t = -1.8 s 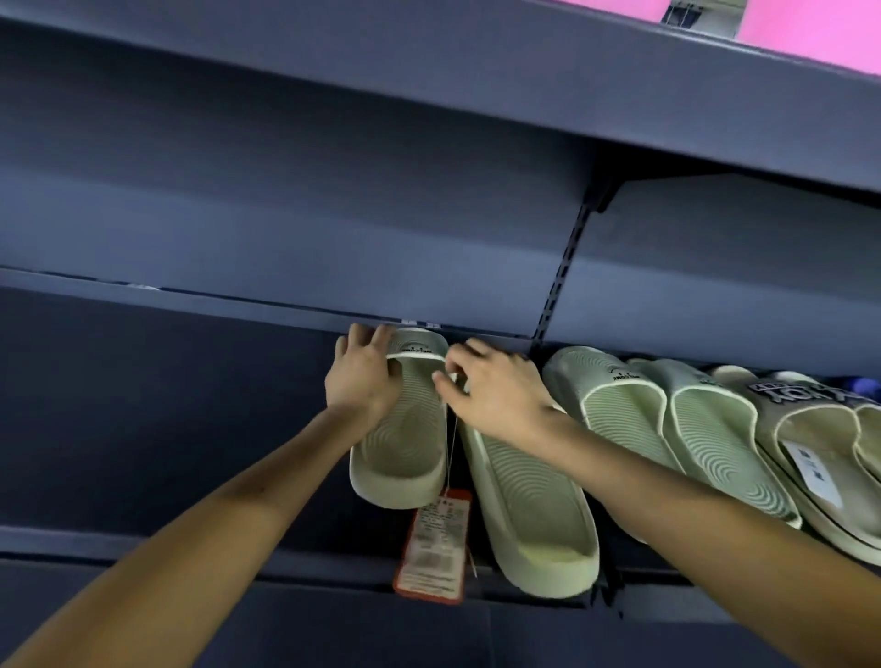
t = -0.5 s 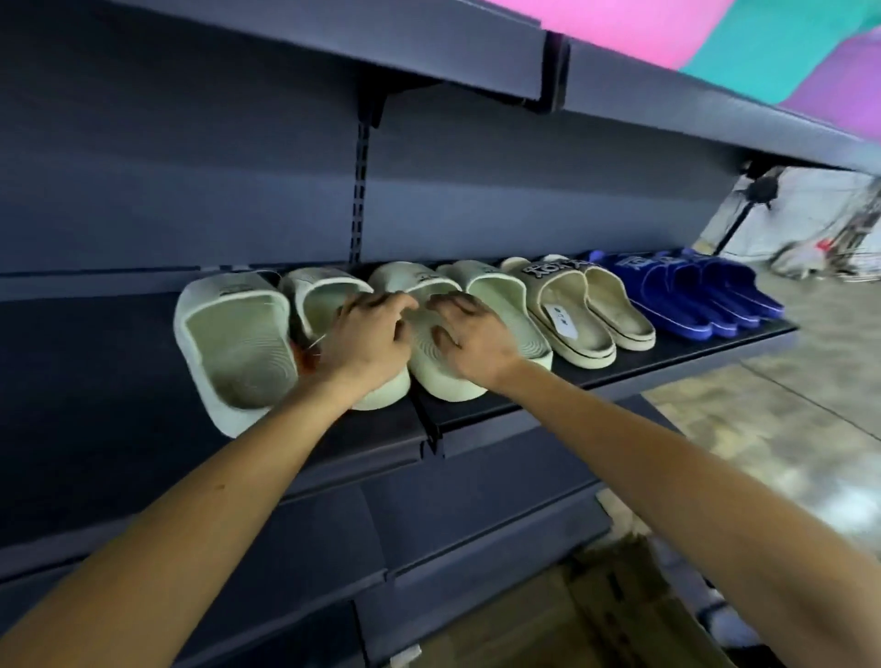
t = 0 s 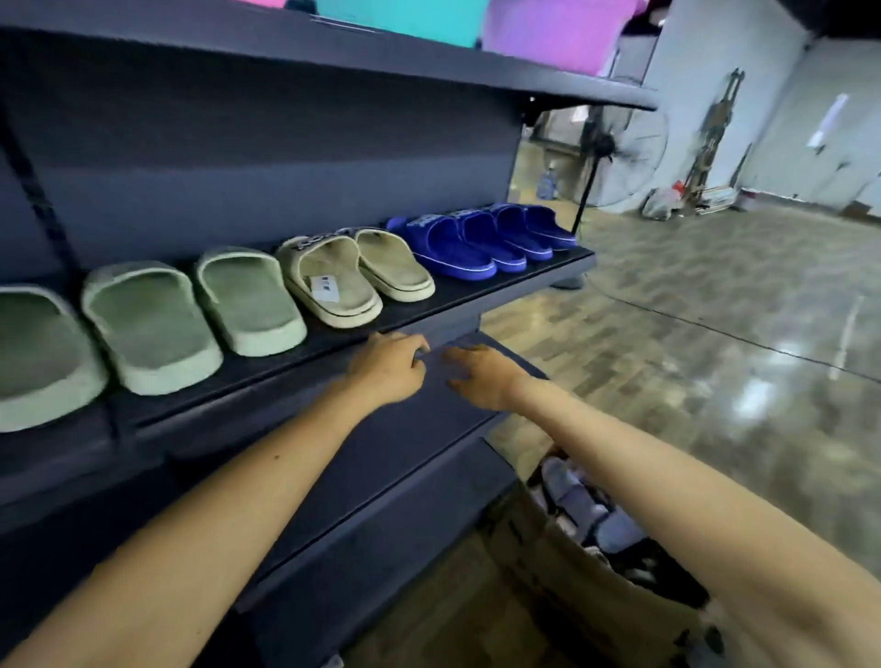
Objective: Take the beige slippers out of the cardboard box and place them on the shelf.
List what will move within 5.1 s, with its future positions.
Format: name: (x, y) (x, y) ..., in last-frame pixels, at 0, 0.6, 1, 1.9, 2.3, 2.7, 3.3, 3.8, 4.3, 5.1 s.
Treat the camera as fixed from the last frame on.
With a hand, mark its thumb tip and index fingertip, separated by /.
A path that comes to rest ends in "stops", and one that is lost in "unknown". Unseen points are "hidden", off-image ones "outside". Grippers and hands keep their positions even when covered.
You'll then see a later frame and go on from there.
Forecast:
beige YOY STORY slipper: hidden (598, 561) (598, 561) (598, 561) (595, 566) (593, 570) (586, 503) (553, 475) (523, 495) outside
beige YOY STORY slipper with white tag: hidden hidden (641, 592) (641, 592) (641, 592) (641, 592) (643, 503) (609, 455) (579, 415) outside
left hand: (416, 357)/(425, 343) (685, 462)/(689, 473) (653, 446)/(653, 449) (598, 563)/(596, 564) (593, 588)/(589, 571) (599, 584)/(588, 582) (584, 492)/(581, 495) (557, 438)/(549, 441) (493, 447)/(482, 467) outside
right hand: (448, 377)/(440, 353) (747, 512)/(733, 510) (723, 495)/(715, 505) (667, 592)/(673, 603) (642, 618)/(653, 615) (660, 610)/(659, 622) (643, 500)/(643, 511) (593, 423)/(595, 443) (557, 380)/(573, 398) (108, 558)/(146, 618)

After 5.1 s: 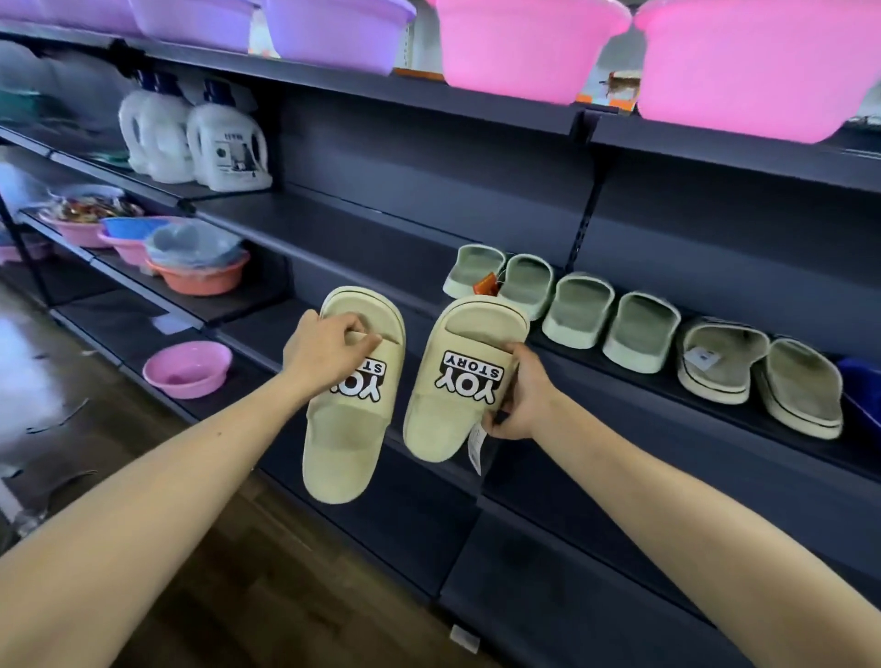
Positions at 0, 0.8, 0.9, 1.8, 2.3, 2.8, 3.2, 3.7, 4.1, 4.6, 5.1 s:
beige YOY STORY slipper: (352, 394) (327, 239) (328, 240) (303, 220) (347, 218) (380, 242) (404, 255) (414, 263) (421, 272) (426, 262) (412, 247)
beige YOY STORY slipper with white tag: (464, 377) (385, 244) (384, 247) (371, 241) (362, 229) (352, 217) (381, 247) (373, 251) (383, 254) (378, 244) (374, 235)
left hand: (379, 328)/(364, 340) (349, 194)/(345, 203) (352, 193)/(347, 200) (322, 175)/(319, 185) (362, 159)/(362, 169) (416, 193)/(412, 201) (380, 228)/(389, 207) (371, 225)/(393, 216) (394, 231)/(411, 221) (394, 230)/(405, 211) (405, 233)/(414, 220)
right hand: (491, 344)/(481, 373) (402, 220)/(391, 237) (405, 217)/(391, 236) (401, 227)/(395, 235) (365, 176)/(371, 170) (378, 225)/(415, 191) (428, 225)/(439, 202) (436, 237)/(443, 217) (441, 245)/(449, 235) (449, 239)/(458, 226) (412, 249)/(435, 224)

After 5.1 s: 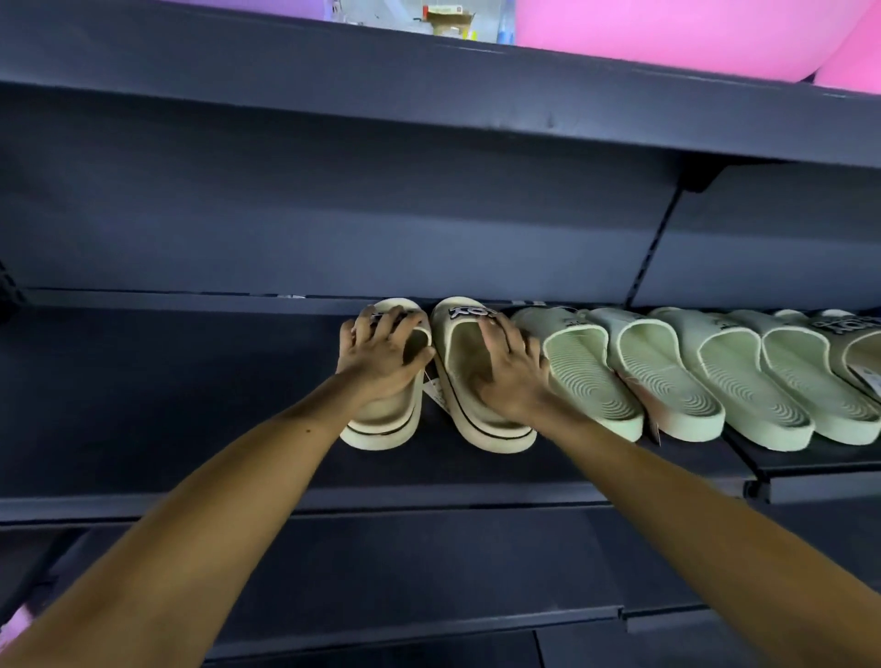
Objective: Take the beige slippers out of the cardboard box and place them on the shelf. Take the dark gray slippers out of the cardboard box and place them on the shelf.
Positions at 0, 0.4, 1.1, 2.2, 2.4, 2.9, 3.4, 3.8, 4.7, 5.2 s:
beige YOY STORY slipper: (480, 375) (473, 370) (512, 384) hidden hidden hidden hidden hidden hidden hidden
beige YOY STORY slipper with white tag: (387, 375) (380, 371) (456, 382) hidden hidden hidden hidden hidden hidden hidden
left hand: (431, 344)/(420, 308) (425, 364)/(429, 324) (850, 463)/(863, 444) outside outside outside outside outside outside outside
right hand: (469, 373)/(482, 311) (465, 380)/(477, 370) outside outside outside outside outside outside outside outside

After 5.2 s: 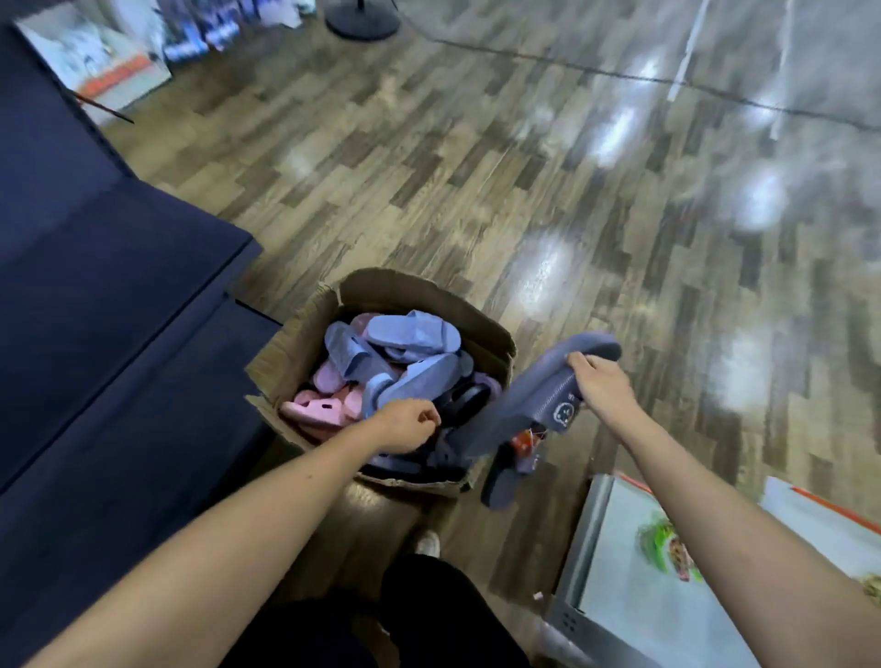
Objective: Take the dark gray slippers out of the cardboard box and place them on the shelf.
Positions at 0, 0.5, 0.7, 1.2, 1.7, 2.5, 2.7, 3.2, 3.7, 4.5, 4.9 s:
dark gray bear slipper: (537, 395) (401, 441) (340, 486) outside outside hidden hidden outside outside hidden hidden
dark gray bear slipper: (507, 471) (495, 608) outside outside outside (284, 585) (321, 507) (331, 541) (189, 594) hidden hidden
left hand: (431, 417)/(438, 420) (406, 525)/(391, 480) (376, 562)/(361, 521) (56, 555)/(121, 611) outside unknown
right hand: (570, 354)/(561, 375) (431, 389)/(434, 446) (381, 422)/(378, 485) (216, 448)/(202, 487) (115, 585)/(137, 565) (325, 574)/(339, 530) (334, 527)/(363, 416) (279, 487)/(276, 508) (112, 513)/(70, 553) unknown

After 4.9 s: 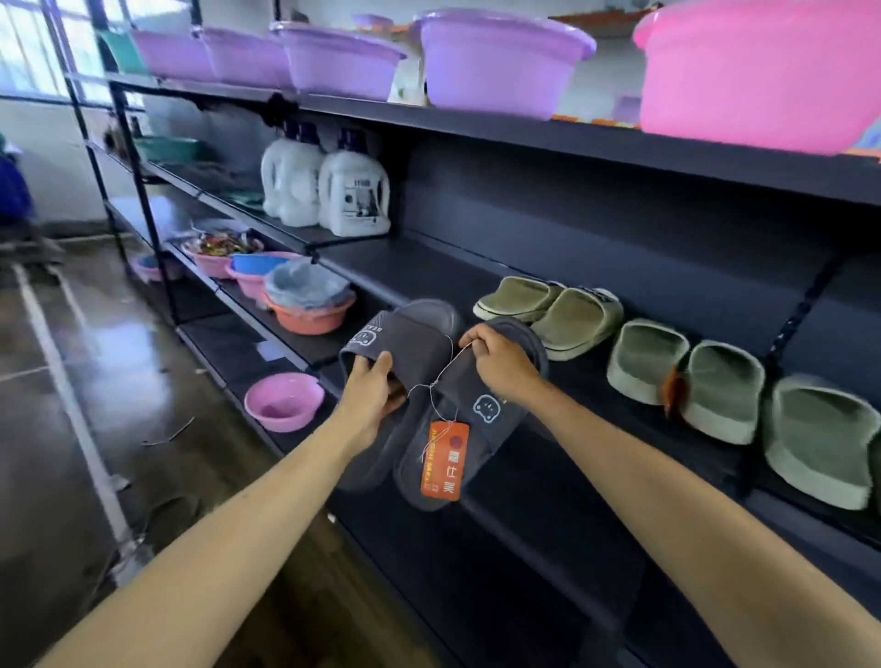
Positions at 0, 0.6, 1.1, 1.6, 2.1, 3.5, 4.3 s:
dark gray bear slipper: (399, 386) (382, 268) (398, 275) (427, 273) (432, 273) hidden hidden
dark gray bear slipper: (472, 412) (439, 305) (453, 308) (447, 297) (473, 293) hidden hidden
left hand: (388, 352)/(395, 352) (379, 242)/(390, 244) (420, 243)/(428, 245) (452, 257)/(459, 260) (451, 274)/(463, 263) outside unknown
right hand: (476, 340)/(458, 347) (437, 244)/(428, 248) (456, 249)/(452, 254) (443, 262)/(466, 252) (462, 260)/(479, 250) outside unknown

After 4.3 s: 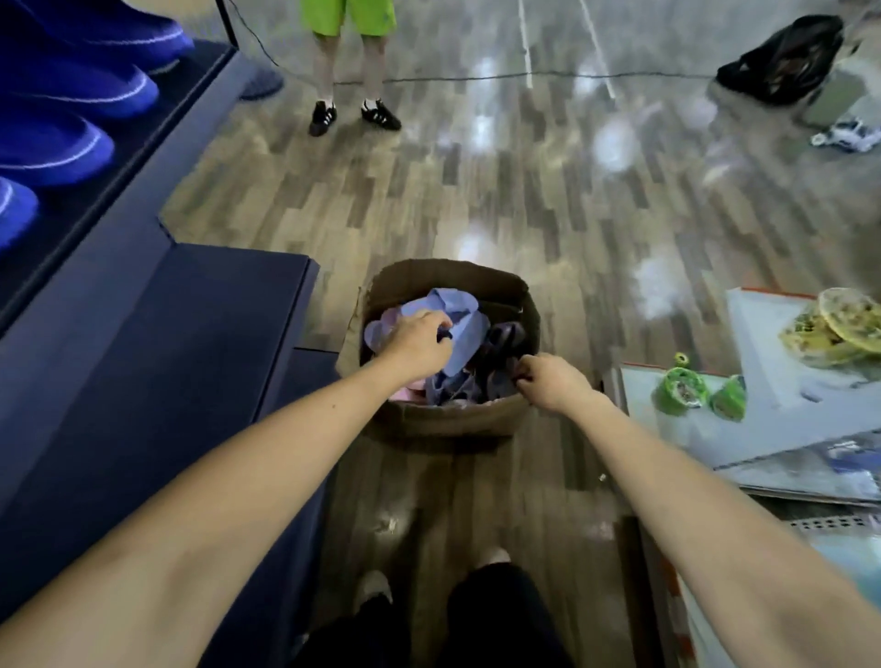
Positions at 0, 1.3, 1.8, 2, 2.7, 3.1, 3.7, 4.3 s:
dark gray bear slipper: hidden (471, 393) (469, 392) (468, 394) (456, 373) (402, 343) (475, 226) (533, 260)
dark gray bear slipper: hidden (494, 349) (502, 358) (505, 358) (500, 358) (452, 326) (407, 224) (398, 223)
left hand: (443, 337)/(448, 335) (459, 368)/(455, 368) (495, 400)/(482, 405) (491, 400)/(487, 394) (460, 378)/(464, 377) (400, 344)/(401, 340) (500, 228)/(443, 222) (458, 248)/(462, 260)
right hand: (517, 376)/(520, 375) (509, 352)/(492, 334) (507, 362)/(505, 357) (510, 365)/(507, 358) (498, 351)/(505, 343) (446, 308)/(452, 298) (432, 200)/(436, 189) (431, 216)/(428, 225)

